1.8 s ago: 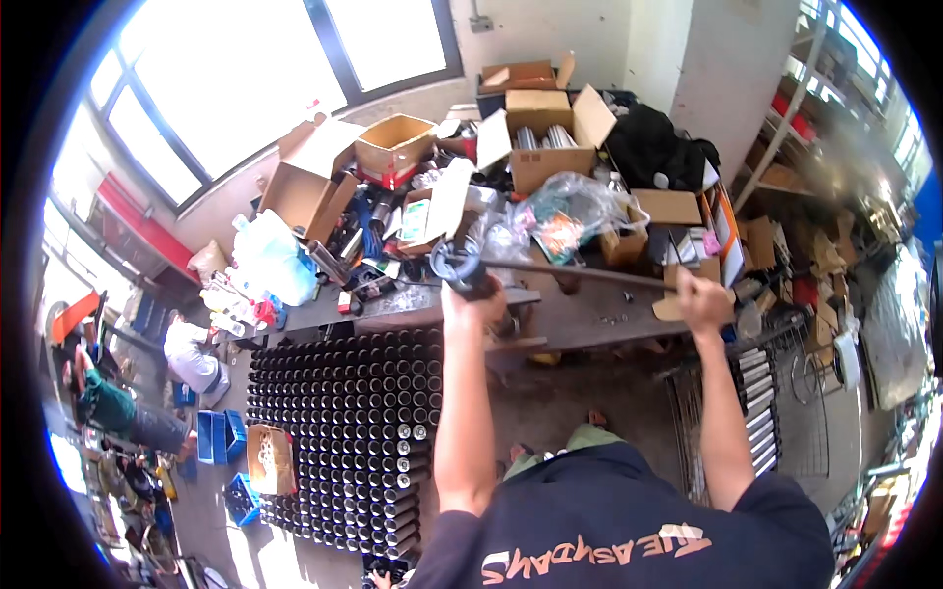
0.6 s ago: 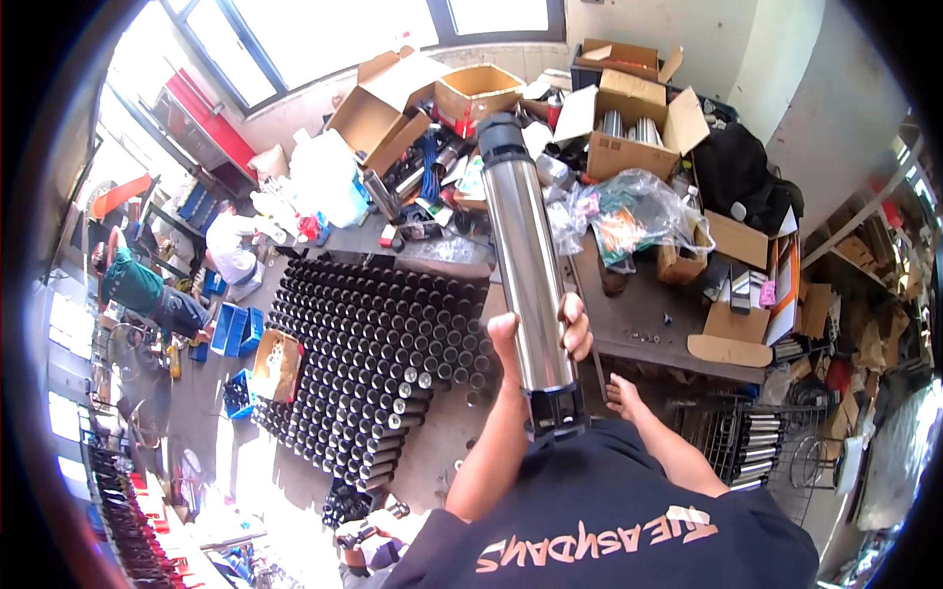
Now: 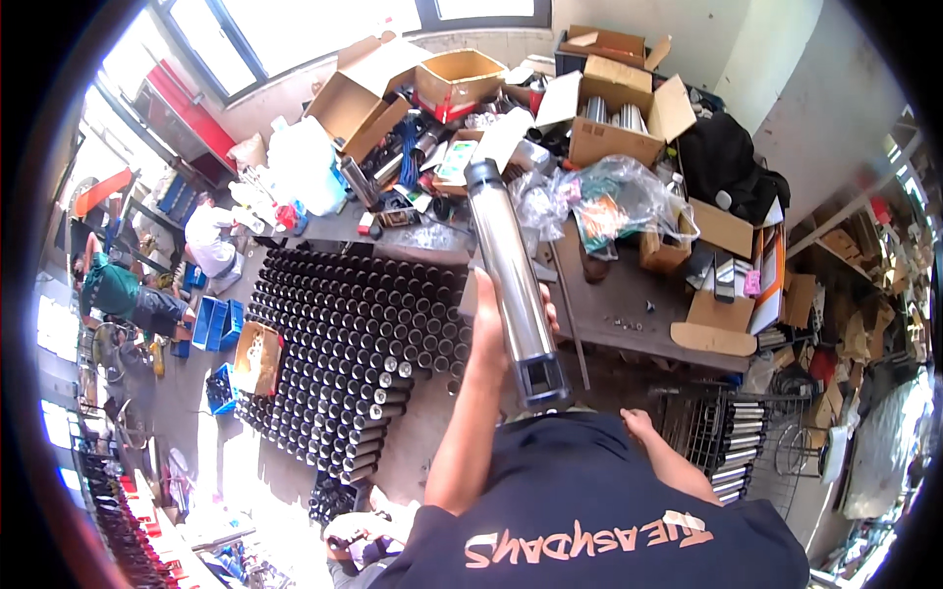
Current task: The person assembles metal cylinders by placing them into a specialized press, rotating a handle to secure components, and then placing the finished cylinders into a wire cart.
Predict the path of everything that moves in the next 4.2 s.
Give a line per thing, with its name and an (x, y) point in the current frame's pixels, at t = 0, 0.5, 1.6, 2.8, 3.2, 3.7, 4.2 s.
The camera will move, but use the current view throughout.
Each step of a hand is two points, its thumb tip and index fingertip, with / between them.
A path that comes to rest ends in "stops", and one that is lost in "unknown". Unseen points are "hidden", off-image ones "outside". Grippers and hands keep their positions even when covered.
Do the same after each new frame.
steel cylinder with black end caps: (514, 280) (494, 271) (473, 285) (737, 481) (735, 477) (743, 466) hidden
left hand: (470, 272)/(542, 287) (440, 281)/(500, 266) (433, 277)/(503, 290) (867, 422)/(840, 455) (847, 404)/(832, 428) (828, 380)/(811, 404) (441, 412)/(441, 416)
right hand: (620, 409)/(621, 418) (608, 411)/(613, 414) (610, 416)/(615, 420) (716, 485)/(710, 486) (724, 475)/(718, 488) (734, 470)/(735, 472) (629, 374)/(631, 368)

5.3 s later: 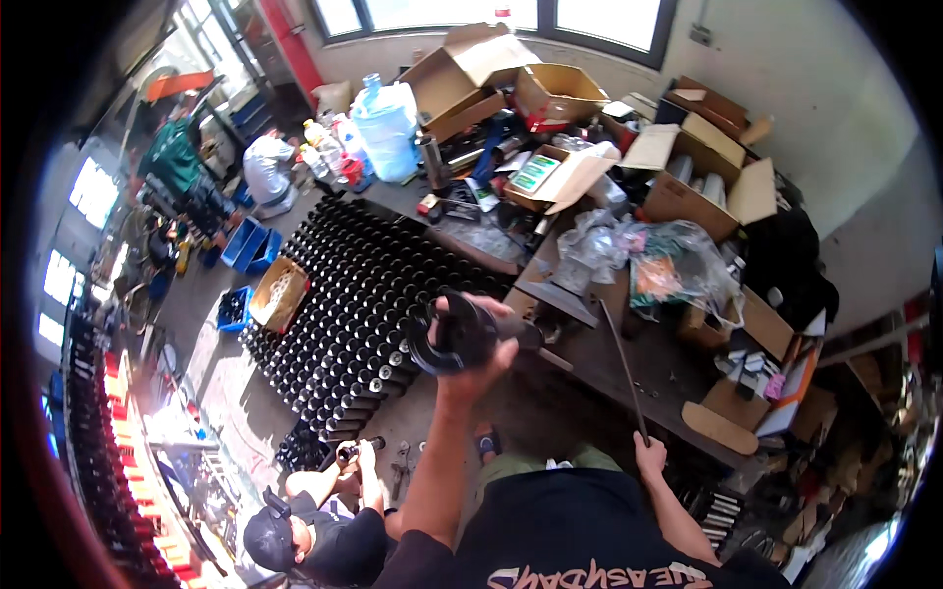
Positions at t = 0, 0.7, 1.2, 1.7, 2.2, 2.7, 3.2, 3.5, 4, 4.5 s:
steel cylinder with black end caps: (479, 334) (549, 301) (550, 308) (530, 279) (571, 285) (523, 281) (534, 286) (541, 284) (539, 291) (548, 260)
long dark metal rod: (628, 373) (635, 399) (644, 372) (476, 341) (614, 238) (527, 286) (512, 283) (540, 239) (560, 229) (531, 169)
left hand: (515, 340)/(491, 308) (559, 312)/(564, 279) (567, 320)/(575, 278) (564, 288)/(543, 262) (593, 321)/(584, 331) (617, 201)/(629, 181) (459, 390)/(442, 396) (475, 299)/(465, 313) (464, 242)/(445, 240) (489, 198)/(473, 186)
right hand: (636, 436)/(640, 448) (642, 483)/(642, 494) (684, 460)/(691, 468) (503, 490)/(476, 479) (565, 130)/(565, 124) (466, 404)/(447, 422) (581, 179)/(567, 154) (588, 149)/(598, 144) (697, 228)/(700, 224) unknown

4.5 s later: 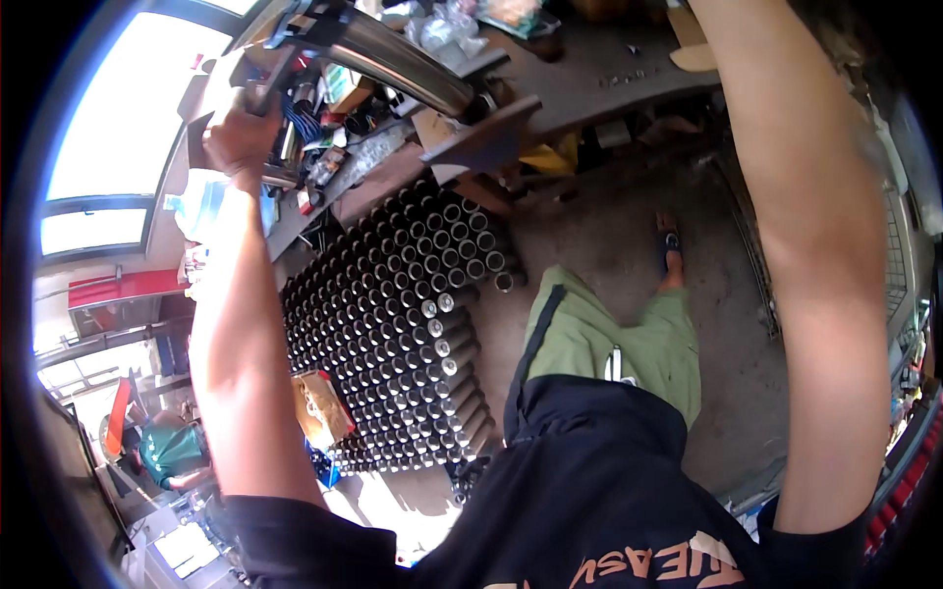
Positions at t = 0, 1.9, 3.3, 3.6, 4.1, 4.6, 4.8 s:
steel cylinder with black end caps: (390, 62) (420, 32) outside (433, 39) (408, 113) (430, 51) (410, 10)
long dark metal rod: (295, 44) outside outside (365, 43) (317, 102) (429, 53) (424, 9)
left hand: (278, 87)/(257, 100) (278, 96)/(260, 102) outside outside (182, 115)/(170, 125) (212, 200)/(215, 213) (223, 115)/(235, 133)

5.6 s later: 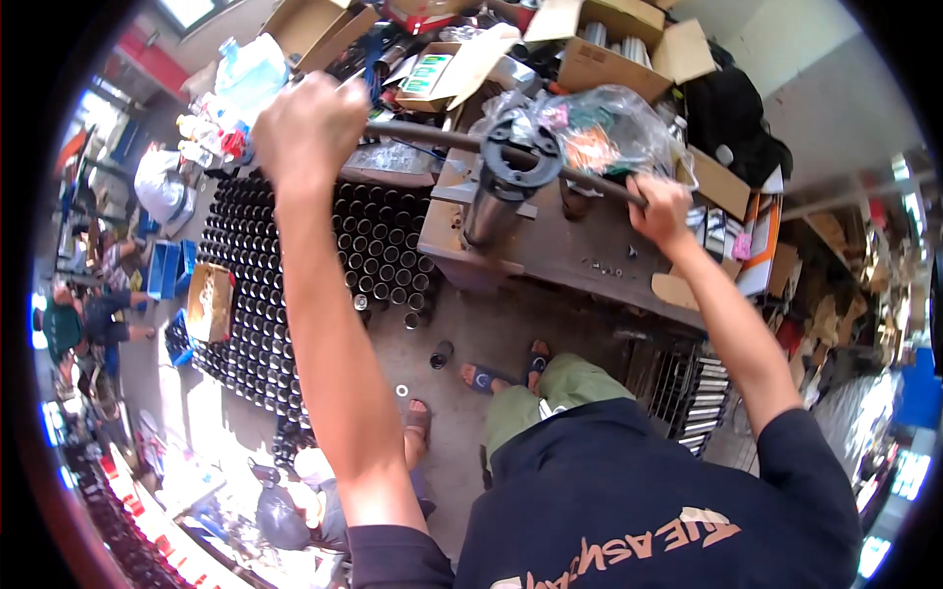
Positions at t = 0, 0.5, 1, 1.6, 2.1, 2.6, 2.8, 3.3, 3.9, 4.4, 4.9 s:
steel cylinder with black end caps: (501, 191) (498, 180) (460, 185) (480, 182) (462, 225) (496, 233) (548, 221) (497, 252) (489, 253) (486, 250) (472, 268)
long dark metal rod: (494, 150) (525, 140) (491, 145) (516, 157) (605, 218) (566, 299) (572, 287) (555, 269) (568, 285) (570, 287) (592, 268)
left hand: (353, 85)/(329, 112) (387, 81)/(373, 99) (337, 107)/(340, 112) (413, 122)/(435, 141) (450, 171)/(476, 183) (494, 344)/(552, 247) (547, 351)/(590, 249) (444, 294)/(543, 261) (463, 236)/(514, 233) (456, 232)/(513, 235) (444, 247)/(488, 245)
right hand: (630, 184)/(638, 189) (651, 174)/(658, 181) (653, 171)/(663, 191) (649, 218)/(661, 240) (715, 271)/(718, 277) (591, 362)/(593, 373) (580, 342)/(580, 353) (568, 345)/(572, 360) (583, 356)/(586, 366) (587, 356)/(591, 369) (627, 364)/(635, 382)

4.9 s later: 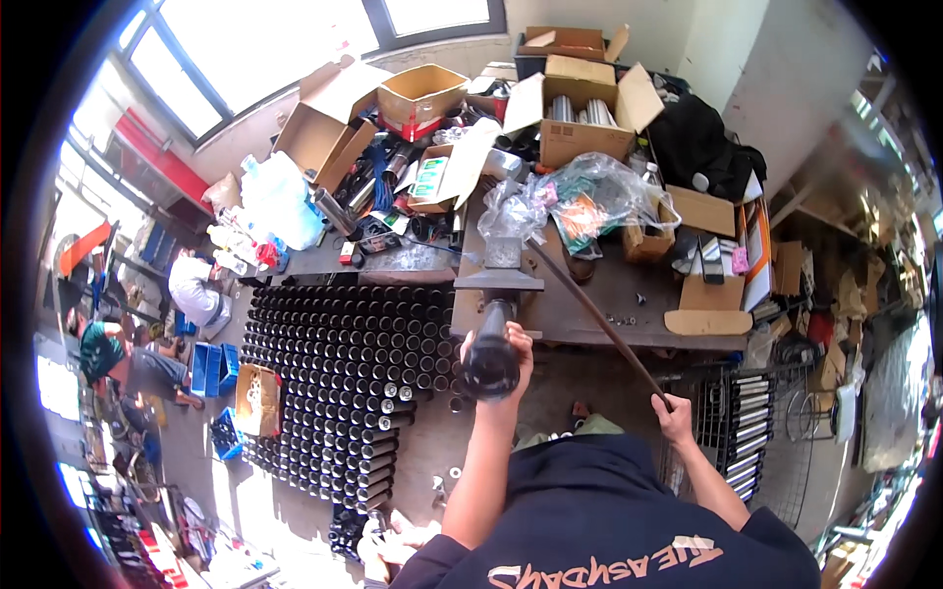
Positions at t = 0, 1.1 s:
steel cylinder with black end caps: (494, 342) (479, 275)
long dark metal rod: (601, 321) (577, 224)
left hand: (468, 329)/(503, 321) (459, 253)/(478, 253)
right hand: (653, 396)/(665, 411) (672, 218)/(682, 221)

